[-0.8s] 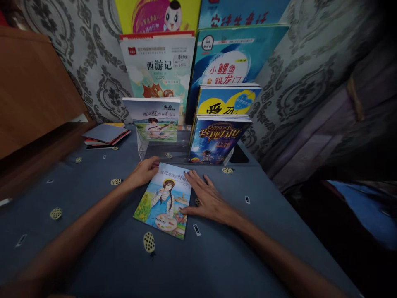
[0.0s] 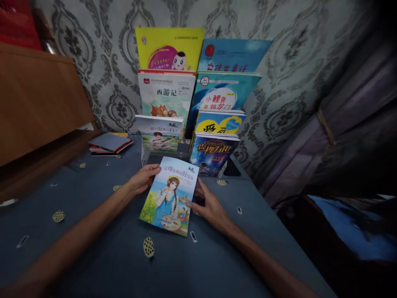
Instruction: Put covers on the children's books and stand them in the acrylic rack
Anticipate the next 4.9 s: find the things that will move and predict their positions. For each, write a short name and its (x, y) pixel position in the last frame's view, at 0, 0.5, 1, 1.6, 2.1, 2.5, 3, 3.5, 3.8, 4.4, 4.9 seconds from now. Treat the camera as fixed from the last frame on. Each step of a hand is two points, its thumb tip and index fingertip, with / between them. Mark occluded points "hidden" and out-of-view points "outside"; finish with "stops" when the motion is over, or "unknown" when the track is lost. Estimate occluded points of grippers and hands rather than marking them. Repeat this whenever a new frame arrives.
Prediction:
light blue children's book with a girl in a yellow hat: (171, 195) (172, 174) (173, 189) (162, 144) (162, 120) (165, 127) (165, 127) (162, 127) (163, 133) stops
left hand: (166, 171)/(166, 171) (154, 160)/(161, 156) (145, 182)/(151, 187) (136, 142)/(140, 146) (140, 120)/(143, 121) (142, 129)/(143, 126) (144, 129)/(145, 126) (145, 127)/(147, 124) (145, 127)/(146, 124) (144, 122)/(144, 125) (144, 121)/(144, 124)
right hand: (186, 203)/(192, 177) (188, 185)/(186, 175) (188, 201)/(184, 195) (180, 153)/(176, 152) (177, 125)/(177, 126) (178, 134)/(179, 131) (181, 133)/(179, 129) (182, 126)/(179, 118) (181, 131)/(179, 126) (179, 137)/(179, 131) (179, 138)/(179, 129)

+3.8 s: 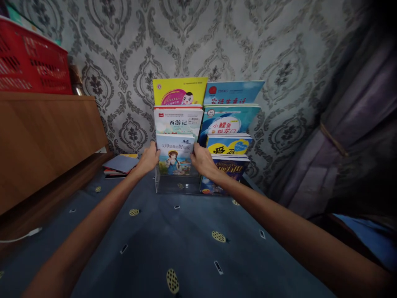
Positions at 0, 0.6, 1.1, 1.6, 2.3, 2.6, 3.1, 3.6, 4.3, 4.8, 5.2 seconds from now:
thin grey-blue notebook: (120, 163) (120, 163) (120, 163) (120, 163) (120, 163) (120, 163) (120, 163) (120, 163) (120, 166) (120, 174) (126, 204)
left hand: (158, 151)/(158, 147) (157, 146)/(157, 148) (157, 145)/(157, 147) (157, 146)/(157, 147) (156, 148)/(157, 149) (156, 151)/(158, 150) (156, 152)/(158, 152) (150, 169)/(150, 161) (127, 177)/(127, 170) (123, 185)/(127, 183) (135, 217)/(136, 218)

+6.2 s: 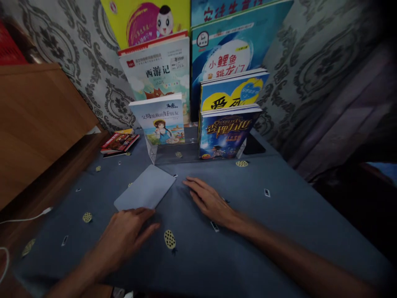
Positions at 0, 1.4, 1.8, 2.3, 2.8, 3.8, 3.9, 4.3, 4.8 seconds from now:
thin grey-blue notebook: (146, 191) (202, 206) (203, 208) (202, 202) stops
left hand: (152, 216)/(154, 209) (224, 240)/(226, 216) (201, 221)/(212, 209) (196, 225)/(217, 219) (196, 202)/(199, 191) (180, 194)/(180, 193) (178, 194)/(180, 192) stops
right hand: (191, 193)/(181, 183) (222, 197)/(214, 186) (224, 210)/(218, 196) (227, 219)/(220, 203) (217, 208)/(208, 193) (197, 197)/(186, 188) (193, 201)/(181, 193) (195, 205)/(187, 188) (220, 194)/(209, 180)

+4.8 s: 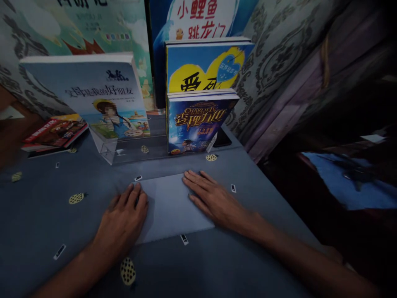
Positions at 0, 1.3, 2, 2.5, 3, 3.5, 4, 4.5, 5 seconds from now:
left hand: (142, 204)/(145, 197) (201, 206)/(201, 191) (199, 201)/(199, 180) (180, 196)/(182, 182) (134, 238)/(137, 187) (135, 210)/(137, 177) (133, 183)/(135, 174) (145, 207)/(144, 200) (144, 204)/(142, 197)
right hand: (189, 196)/(177, 181) (204, 176)/(189, 164) (206, 178)/(192, 169) (196, 187)/(190, 177) (193, 191)/(188, 179) stops

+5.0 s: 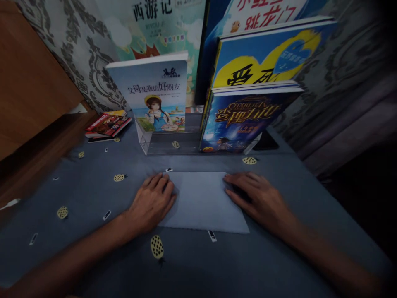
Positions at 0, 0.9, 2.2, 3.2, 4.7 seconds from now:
thin grey-blue notebook: (198, 199) (198, 199) (198, 199) (198, 199) (200, 181)
left hand: (175, 194)/(173, 187) (166, 184)/(172, 180) (159, 181)/(169, 174) (244, 271)/(254, 249) (199, 166)/(204, 157)
right hand: (228, 190)/(222, 181) (211, 211)/(196, 201) (173, 209)/(164, 186) (223, 183)/(207, 172) (247, 175)/(224, 164)

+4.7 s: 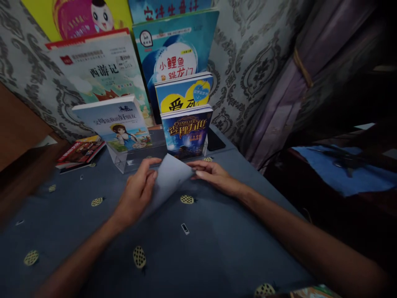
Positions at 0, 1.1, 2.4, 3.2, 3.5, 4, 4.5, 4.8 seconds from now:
thin grey-blue notebook: (164, 184) (181, 199) (183, 203) stops
left hand: (157, 172)/(162, 164) (158, 183)/(163, 176) (153, 176)/(158, 176) (165, 185)/(169, 182) (178, 183)/(185, 176) (189, 192)/(203, 189) (195, 226)/(221, 232) (196, 227)/(221, 233)
right hand: (194, 171)/(183, 166) (189, 181)/(183, 171) (169, 192)/(162, 179) (193, 172)/(184, 167) (194, 171)/(184, 166) (194, 171)/(185, 167) (194, 171)/(185, 167) (193, 174)/(184, 168)

